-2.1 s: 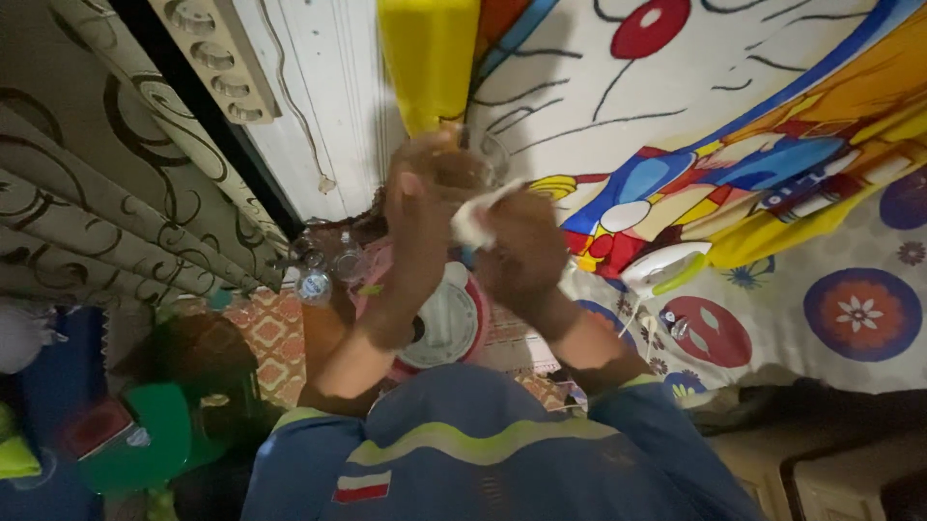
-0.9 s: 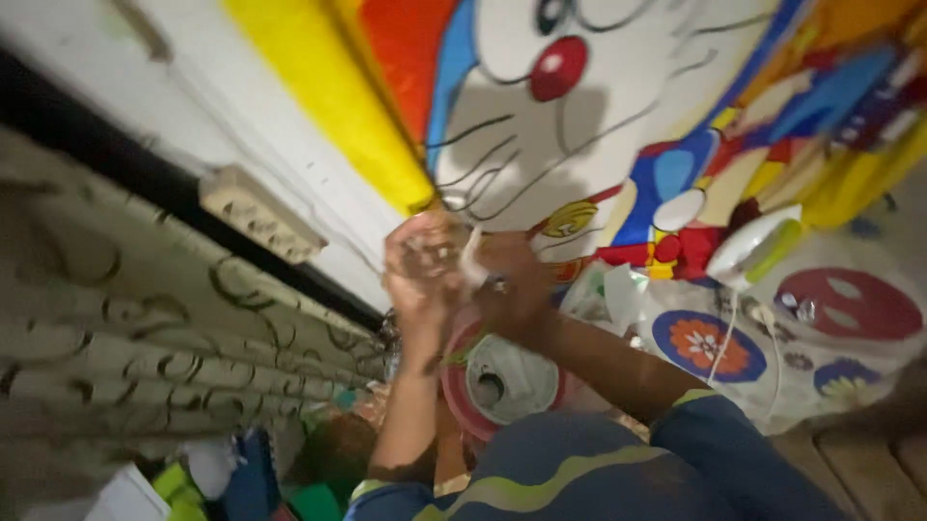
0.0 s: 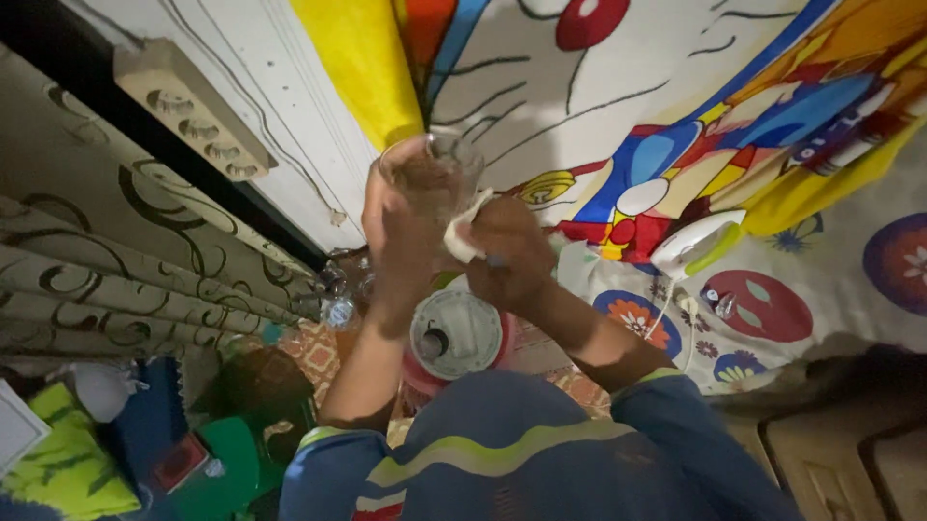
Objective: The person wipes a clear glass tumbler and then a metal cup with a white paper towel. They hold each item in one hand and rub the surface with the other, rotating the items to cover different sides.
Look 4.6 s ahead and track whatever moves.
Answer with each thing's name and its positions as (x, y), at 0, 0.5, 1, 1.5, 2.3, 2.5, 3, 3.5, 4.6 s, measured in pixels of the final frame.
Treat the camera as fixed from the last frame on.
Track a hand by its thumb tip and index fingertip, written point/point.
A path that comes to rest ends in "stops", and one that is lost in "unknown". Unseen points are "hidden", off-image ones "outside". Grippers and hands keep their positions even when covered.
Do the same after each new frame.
clear glass tumbler: (432, 177) (446, 184) (447, 199) (337, 171) (247, 169) (227, 195) (245, 201) (146, 262) (244, 199)
white paper towel: (463, 232) (497, 202) (488, 204) (392, 202) (311, 208) (318, 188) (307, 166) (303, 211) (379, 133)
left hand: (427, 194)/(426, 145) (436, 213)/(425, 151) (471, 225)/(430, 150) (287, 184)/(369, 134) (195, 202)/(270, 161) (164, 233)/(215, 141) (176, 239)/(187, 148) (123, 292)/(123, 207) (327, 218)/(177, 178)
right hand: (474, 247)/(465, 236) (504, 220)/(496, 200) (474, 241)/(495, 203) (428, 241)/(401, 219) (324, 271)/(323, 224) (345, 192)/(320, 193) (345, 205)/(312, 173) (325, 224)/(312, 214) (386, 138)/(393, 131)

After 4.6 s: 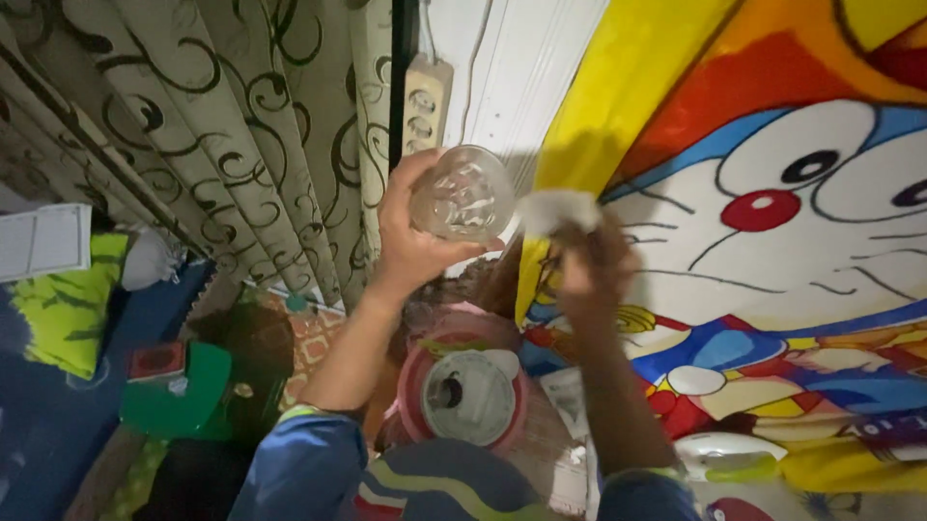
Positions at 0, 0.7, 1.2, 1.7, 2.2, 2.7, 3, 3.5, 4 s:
clear glass tumbler: (465, 195) (473, 225) (479, 220) (470, 215) (489, 274) (485, 216) (477, 217) (480, 226) (471, 230)
white paper towel: (556, 213) (511, 245) (515, 221) (475, 243) (532, 224) (518, 248) (509, 225) (512, 215) (507, 235)
left hand: (504, 243)/(439, 157) (508, 264)/(490, 203) (511, 259)/(475, 181) (486, 257)/(465, 178) (507, 311)/(496, 213) (456, 222)/(460, 166) (499, 254)/(460, 172) (453, 228)/(453, 163) (480, 242)/(459, 174)
right hand: (560, 219)/(566, 218) (519, 256)/(520, 261) (534, 257)/(528, 215) (484, 272)/(464, 253) (526, 245)/(527, 238) (523, 238)/(534, 225) (529, 248)/(522, 214) (523, 228)/(513, 204) (522, 260)/(514, 242)

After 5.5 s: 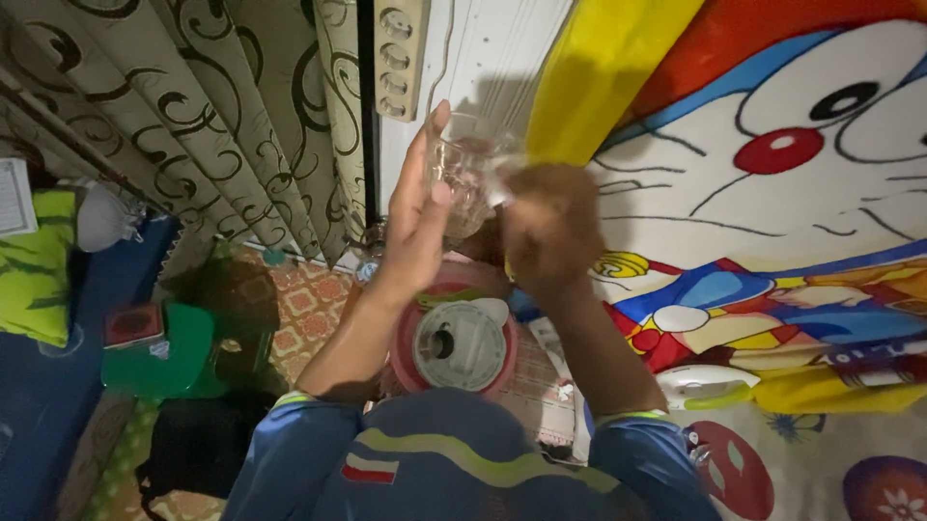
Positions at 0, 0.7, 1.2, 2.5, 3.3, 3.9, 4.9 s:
clear glass tumbler: (468, 177) (456, 177) (450, 187) (387, 141) (418, 143) (443, 150) (479, 202)
white paper towel: (500, 182) (511, 171) (541, 162) (484, 114) (440, 126) (466, 158) (482, 203)
left hand: (451, 183)/(443, 107) (404, 167)/(450, 118) (395, 145)/(475, 172) (326, 114)/(421, 87) (352, 122)/(429, 113) (400, 143)/(424, 91) (486, 235)/(459, 164)
right hand: (514, 211)/(509, 189) (518, 198)/(510, 177) (549, 167)/(550, 159) (517, 94)/(521, 94) (431, 133)/(426, 132) (481, 203)/(519, 195) (504, 196)/(496, 190)

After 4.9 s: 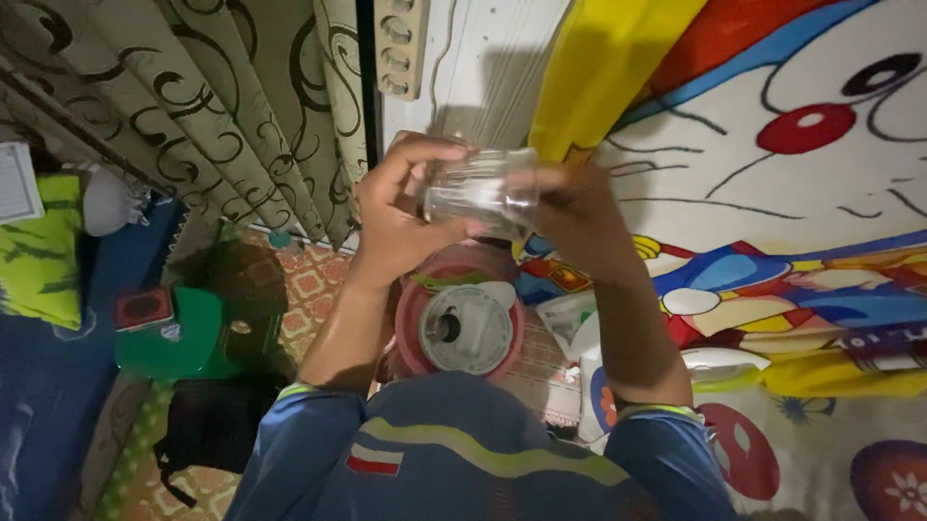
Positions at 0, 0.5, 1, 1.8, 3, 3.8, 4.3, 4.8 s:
clear glass tumbler: (482, 192) (467, 178) (459, 191) (467, 193) (483, 181) (455, 155) (439, 145) (451, 149)
white paper towel: (485, 192) (466, 189) (469, 220) (516, 205) (494, 179) (587, 137) (488, 181) (492, 164)
left hand: (490, 227)/(460, 152) (475, 208)/(442, 145) (461, 197)/(440, 152) (477, 203)/(453, 156) (486, 221)/(461, 160) (471, 201)/(423, 156) (448, 174)/(397, 144) (425, 162)/(423, 127)
right hand: (508, 185)/(500, 178) (504, 201)/(484, 182) (503, 239)/(471, 219) (524, 213)/(511, 227) (532, 183)/(514, 177) (602, 150)/(579, 141) (468, 236)/(466, 188) (501, 174)/(482, 167)

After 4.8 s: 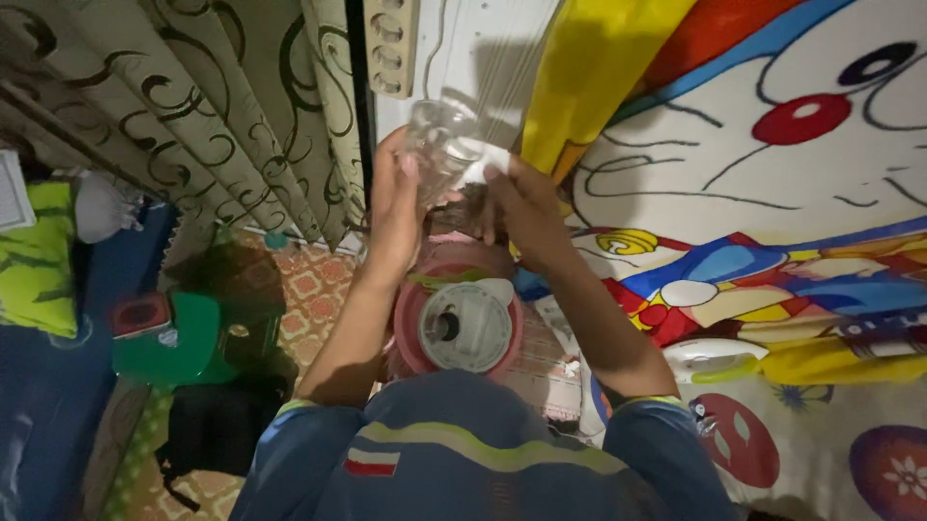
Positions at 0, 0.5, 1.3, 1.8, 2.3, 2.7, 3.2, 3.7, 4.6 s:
clear glass tumbler: (440, 148) (432, 172) (435, 146) (448, 163) (433, 162) (466, 178) (420, 163) (449, 178) (452, 169)
white paper towel: (482, 162) (467, 171) (558, 107) (485, 125) (472, 192) (499, 168) (467, 206) (503, 205) (499, 196)
left hand: (415, 162)/(412, 127) (456, 224)/(432, 148) (458, 197)/(406, 118) (463, 192)/(439, 127) (463, 196)/(412, 138) (448, 189)/(447, 145) (452, 187)/(411, 142) (484, 211)/(431, 146) (428, 170)/(442, 131)
right hand: (492, 171)/(472, 165) (495, 197)/(453, 180) (570, 129)/(563, 107) (508, 169)/(500, 147) (455, 228)/(488, 169) (504, 204)/(507, 160) (469, 243)/(455, 192) (495, 206)/(484, 203) (489, 195)/(493, 169)

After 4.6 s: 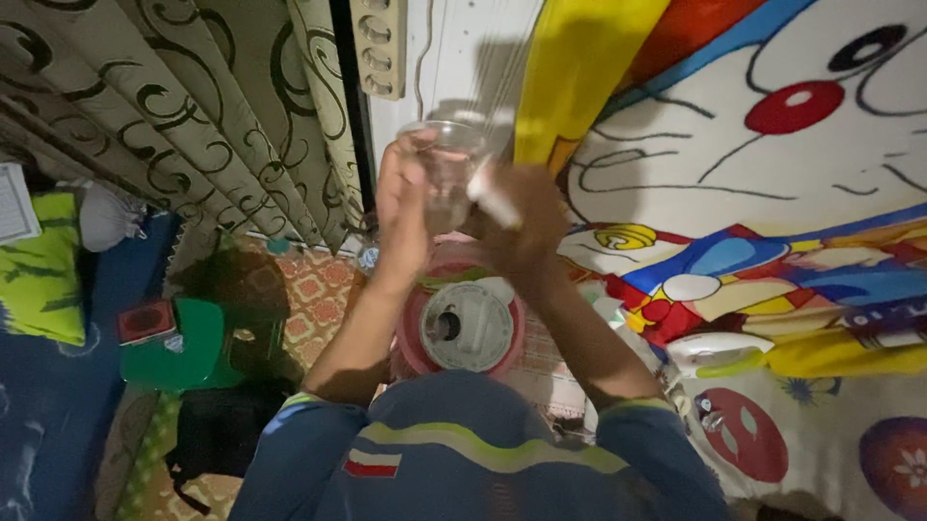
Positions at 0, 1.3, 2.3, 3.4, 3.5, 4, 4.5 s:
clear glass tumbler: (443, 171) (440, 199) (434, 178) (444, 168) (445, 168) (440, 175) (459, 215)
white paper towel: (491, 197) (479, 182) (467, 216) (476, 207) (475, 206) (453, 197) (457, 184)
left hand: (418, 173)/(433, 133) (461, 220)/(455, 151) (438, 197)/(421, 147) (435, 201)/(403, 118) (436, 208)/(409, 122) (447, 210)/(400, 137) (441, 230)/(432, 175)
right hand: (481, 196)/(484, 170) (478, 192)/(469, 174) (462, 227)/(467, 198) (474, 220)/(474, 188) (472, 221)/(472, 188) (445, 219)/(448, 185) (467, 174)/(465, 170)

